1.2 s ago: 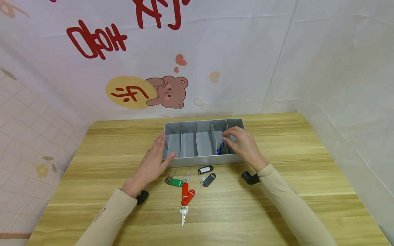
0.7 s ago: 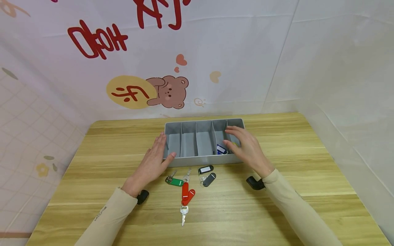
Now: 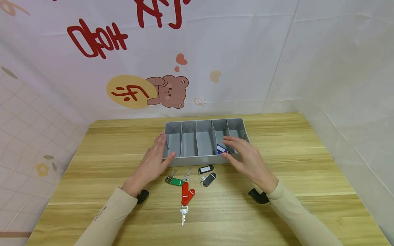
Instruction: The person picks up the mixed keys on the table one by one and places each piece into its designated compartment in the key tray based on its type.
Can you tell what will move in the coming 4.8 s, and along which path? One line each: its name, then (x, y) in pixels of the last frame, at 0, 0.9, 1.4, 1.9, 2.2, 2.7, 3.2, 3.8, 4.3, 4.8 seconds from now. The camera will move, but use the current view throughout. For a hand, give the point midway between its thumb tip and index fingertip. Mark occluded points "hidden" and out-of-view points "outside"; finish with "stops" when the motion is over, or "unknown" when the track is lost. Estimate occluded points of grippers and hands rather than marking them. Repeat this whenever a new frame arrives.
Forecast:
right hand: (223, 149) (209, 169) (204, 176) (201, 179) (200, 180) (200, 181) (201, 184) (202, 185) (204, 185) (207, 179)

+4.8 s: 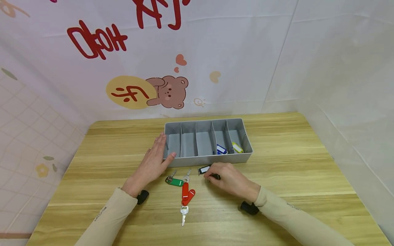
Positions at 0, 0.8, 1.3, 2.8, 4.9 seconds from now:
black key tag: (215, 176) (210, 176) (210, 172) (207, 151) (206, 145)
right hand: (207, 179) (211, 173) (211, 168) (209, 146) (205, 141)

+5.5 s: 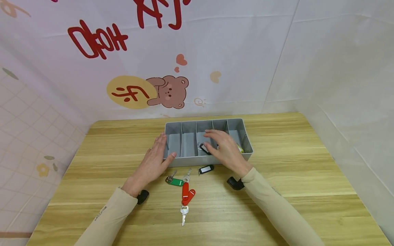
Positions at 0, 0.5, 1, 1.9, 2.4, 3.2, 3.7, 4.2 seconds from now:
right hand: (204, 141) (205, 148) (205, 158) (202, 168) (199, 173) (200, 175) (201, 177) (200, 180)

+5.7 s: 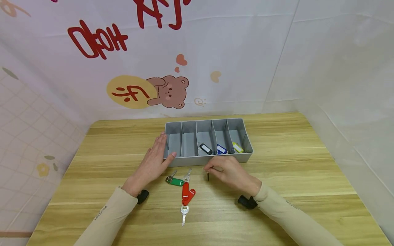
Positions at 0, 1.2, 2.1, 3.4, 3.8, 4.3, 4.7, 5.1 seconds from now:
black key tag: (208, 176) (210, 161) (208, 148) (205, 146) (205, 147) (201, 150) stops
right hand: (207, 172) (210, 156) (207, 142) (204, 140) (204, 140) (202, 140) (205, 140) (214, 143)

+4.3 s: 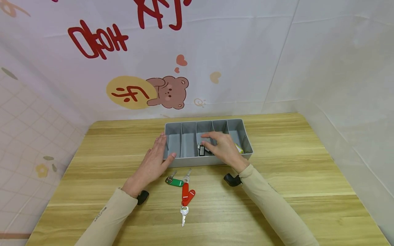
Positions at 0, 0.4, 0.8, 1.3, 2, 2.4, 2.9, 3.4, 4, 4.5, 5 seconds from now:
right hand: (202, 140) (205, 140) (214, 144) (231, 143) (242, 143) stops

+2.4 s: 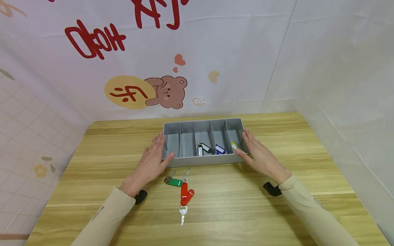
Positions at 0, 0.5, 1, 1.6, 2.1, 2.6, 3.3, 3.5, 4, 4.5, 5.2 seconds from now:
key with green tag: (174, 182) (174, 182) (174, 182) (174, 182) (174, 182) (175, 182) (164, 183) (170, 183) (173, 173) (178, 162) (188, 150)
left hand: (168, 145) (169, 150) (176, 175) (175, 183) (171, 182) (168, 184) (168, 180) (170, 177) (174, 169) (181, 159) (190, 145)

